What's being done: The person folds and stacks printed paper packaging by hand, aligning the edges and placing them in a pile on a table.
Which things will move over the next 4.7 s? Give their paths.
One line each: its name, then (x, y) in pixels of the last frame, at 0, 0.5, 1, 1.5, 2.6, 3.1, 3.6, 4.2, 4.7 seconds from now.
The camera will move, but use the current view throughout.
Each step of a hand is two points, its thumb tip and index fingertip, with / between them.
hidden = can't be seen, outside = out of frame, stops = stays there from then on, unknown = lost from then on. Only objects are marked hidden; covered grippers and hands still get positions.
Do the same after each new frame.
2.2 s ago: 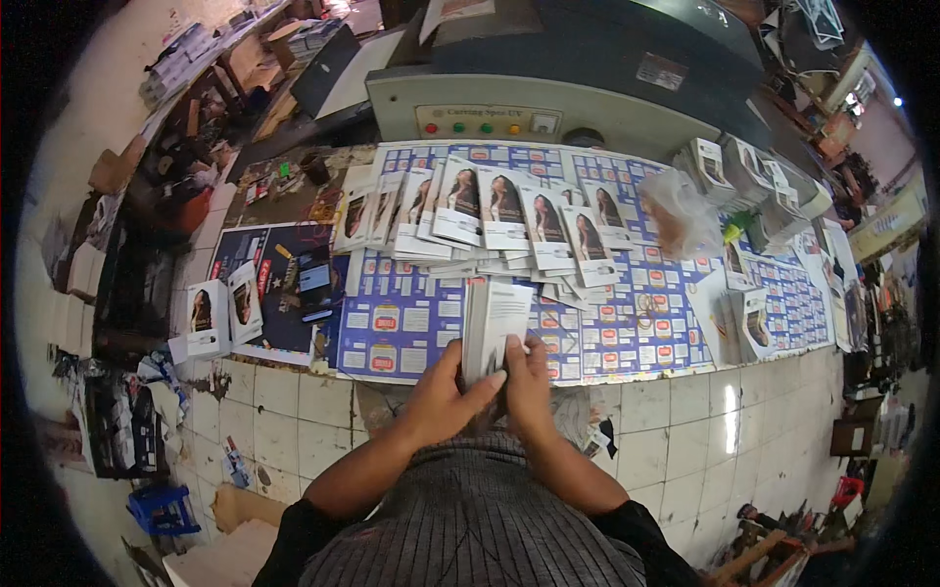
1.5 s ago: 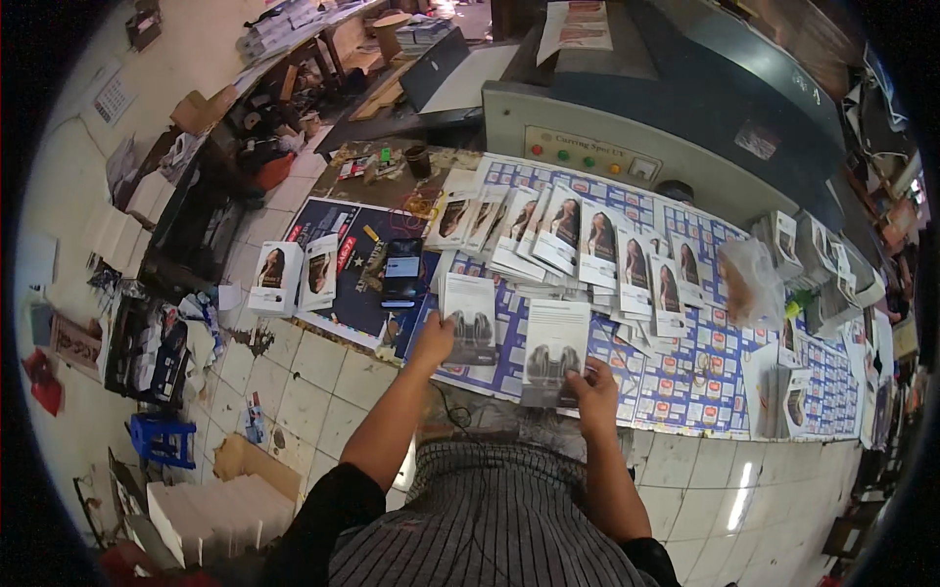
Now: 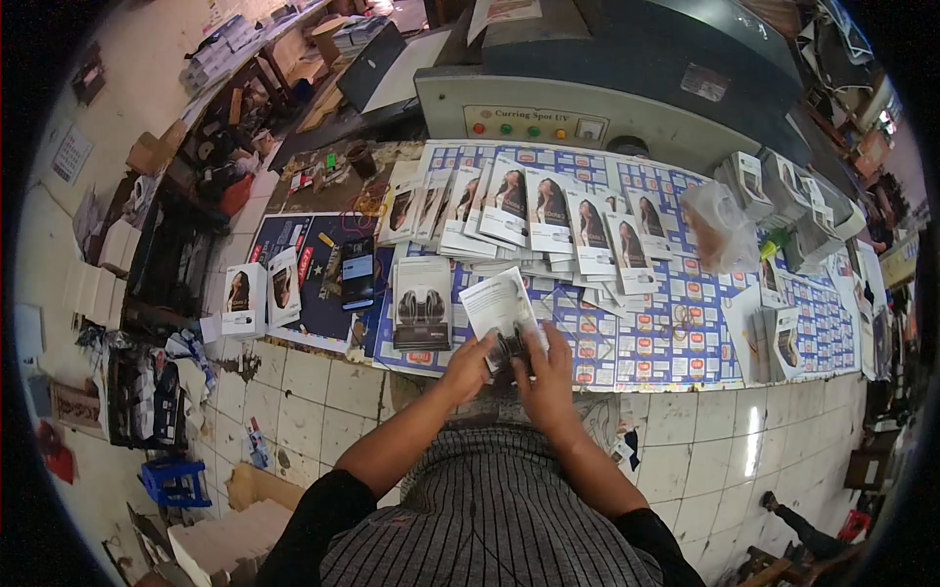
folded printed leaflet bundle: (502, 318) (489, 341) (488, 344) (518, 337) (519, 337) (512, 334) stops
clear glass pressing slab: (586, 336) (586, 336) (586, 336) (586, 336) (540, 336) (521, 332) stops
left hand: (490, 332)/(505, 332) (471, 322)/(511, 323) (481, 329)/(521, 327) (488, 343)/(487, 328) (518, 367)/(527, 332) (492, 338)/(491, 311) (484, 338)/(489, 307) (495, 350)/(496, 317) (495, 351)/(494, 318)
right hand: (524, 353)/(539, 323) (528, 353)/(533, 339) (530, 348)/(536, 346) (555, 351)/(560, 334) (536, 348)/(544, 321) (513, 350)/(526, 312) (508, 348)/(517, 314) (520, 337)/(526, 306) (518, 335)/(524, 304)

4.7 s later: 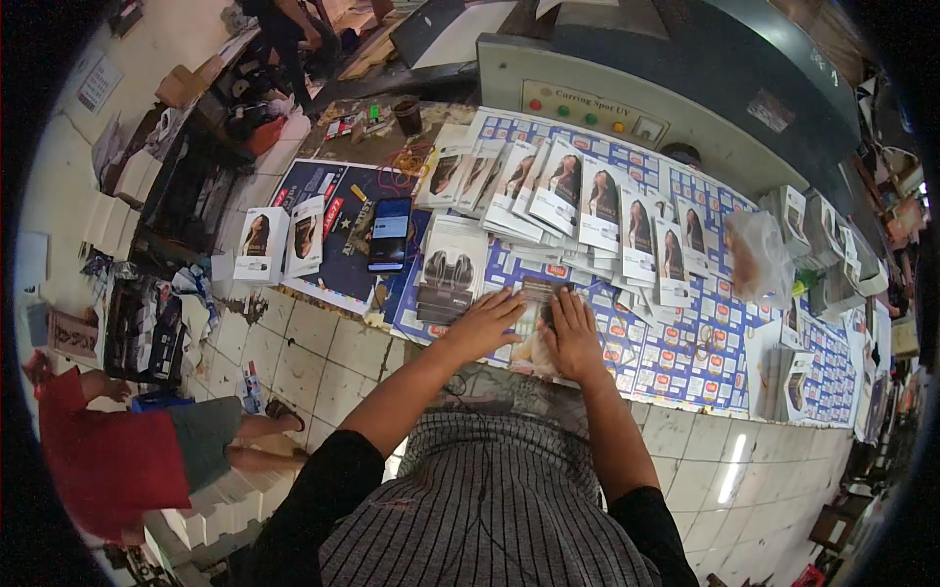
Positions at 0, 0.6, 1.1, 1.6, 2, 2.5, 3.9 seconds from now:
folded printed leaflet bundle: (536, 323) (536, 323) (536, 323) (536, 323) (536, 323) (536, 323) (556, 318)
clear glass pressing slab: (552, 321) (552, 319) (550, 321) (552, 320) (597, 343) (625, 345) (625, 345)
left hand: (517, 337)/(522, 302) (517, 336)/(523, 299) (514, 348)/(525, 300) (514, 349)/(521, 301) (517, 354)/(526, 305) (510, 349)/(530, 305) (541, 351)/(557, 327)
right hand: (544, 325)/(556, 294) (545, 322)/(557, 293) (544, 324)/(558, 293) (544, 322)/(556, 292) (602, 337)/(621, 309) (591, 352)/(584, 324) (609, 360)/(619, 339)

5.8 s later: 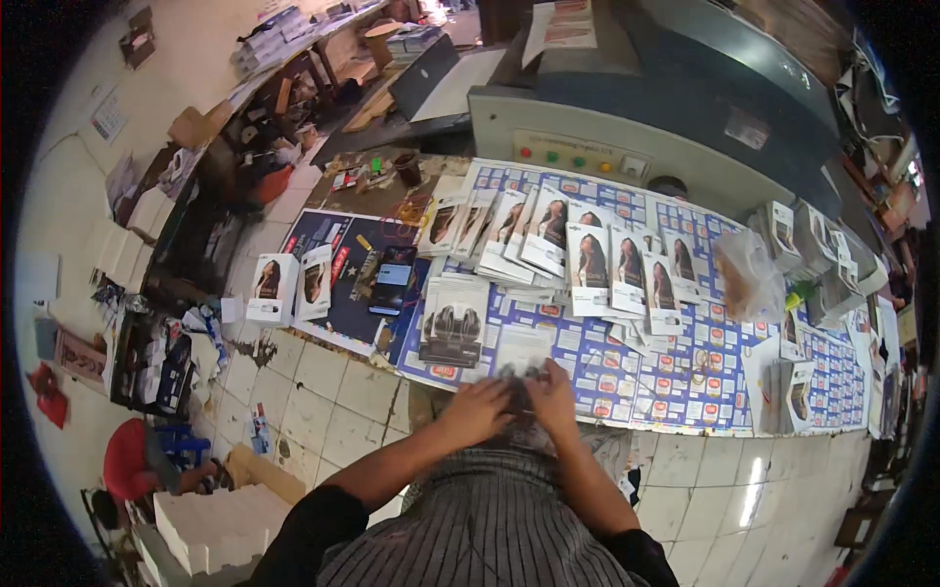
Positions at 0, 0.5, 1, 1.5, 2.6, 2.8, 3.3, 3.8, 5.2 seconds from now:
folded printed leaflet bundle: (520, 367) (543, 384) (540, 374) (539, 364) (553, 368) (555, 369) (546, 366) stops
clear glass pressing slab: (620, 374) (620, 374) (620, 374) (620, 374) hidden hidden (570, 364) (549, 361) (548, 364)
left hand: (509, 415)/(506, 390) (525, 433)/(529, 388) (526, 428)/(527, 379) (517, 395)/(498, 348) (552, 387)/(563, 356) (554, 397)/(563, 359) (518, 369)/(527, 343) (519, 379)/(524, 343) (514, 377)/(524, 344)
right hand: (526, 379)/(547, 360) (552, 402)/(569, 382) (554, 391)/(558, 381) (554, 383)/(560, 378) (592, 382)/(596, 368) (585, 385)/(584, 371) (555, 380)/(562, 357) (532, 383)/(544, 355) (551, 378)/(559, 349)

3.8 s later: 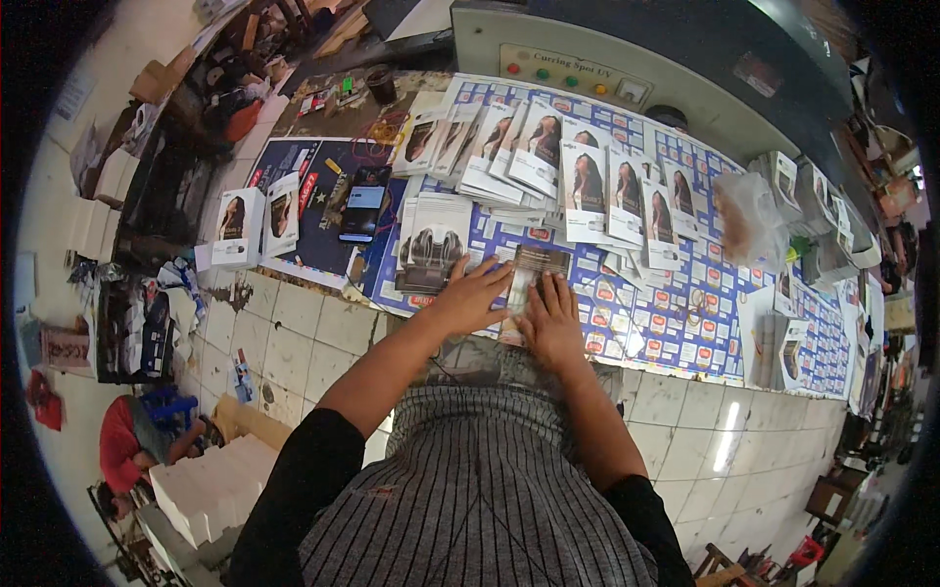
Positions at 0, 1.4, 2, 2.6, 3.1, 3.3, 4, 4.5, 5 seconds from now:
left hand: (504, 309)/(510, 269) (499, 306)/(510, 270) (501, 308)/(508, 267) (502, 330)/(509, 268) (501, 334)/(509, 268) (501, 333)/(508, 269) (501, 335)/(507, 267) (501, 335)/(510, 269) (504, 319)/(511, 268)
right hand: (520, 313)/(532, 282) (540, 308)/(549, 277) (520, 321)/(542, 273) (518, 329)/(539, 278) stops

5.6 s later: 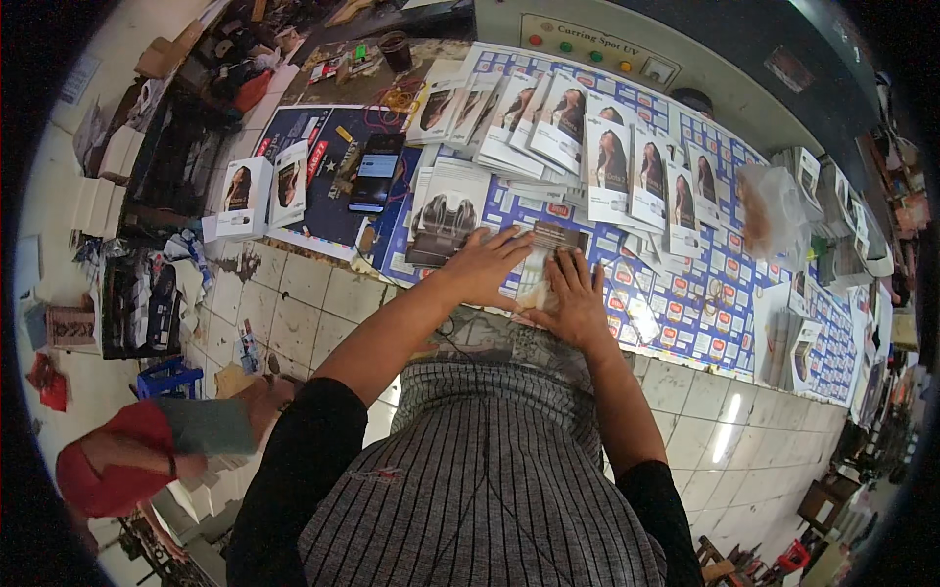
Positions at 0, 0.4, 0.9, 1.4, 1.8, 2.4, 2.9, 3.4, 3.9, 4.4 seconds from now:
clear glass pressing slab: (557, 266) (557, 265) (557, 267) (558, 266) (557, 268) (630, 303) (622, 300) (619, 296) (611, 294) (650, 305)
left hand: (513, 306)/(527, 244) (511, 305)/(528, 244) (513, 306)/(529, 244) (511, 305)/(529, 246) (512, 308)/(529, 246) (517, 315)/(546, 254) stops

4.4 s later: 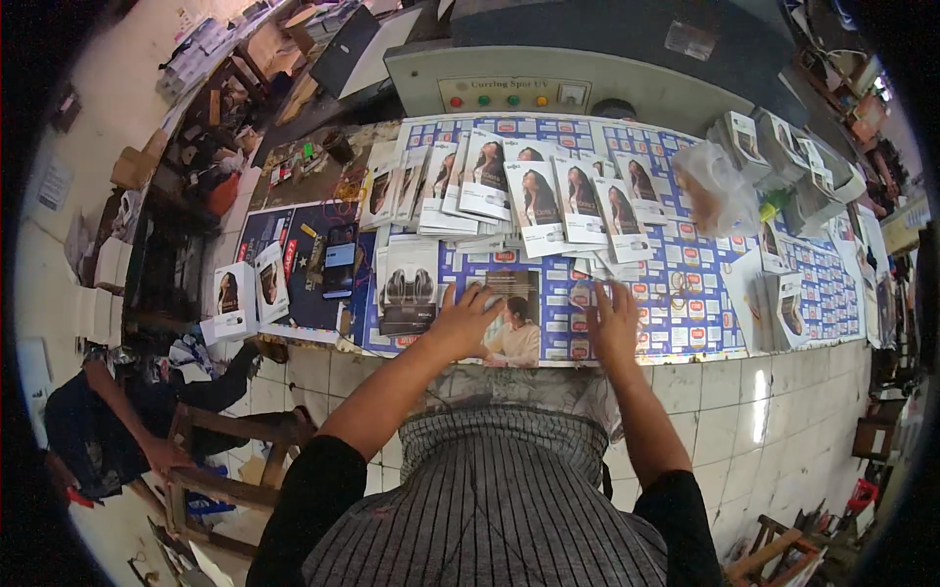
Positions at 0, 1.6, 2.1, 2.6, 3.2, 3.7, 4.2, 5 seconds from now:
left hand: (488, 357)/(502, 297) (447, 330)/(431, 295) unknown

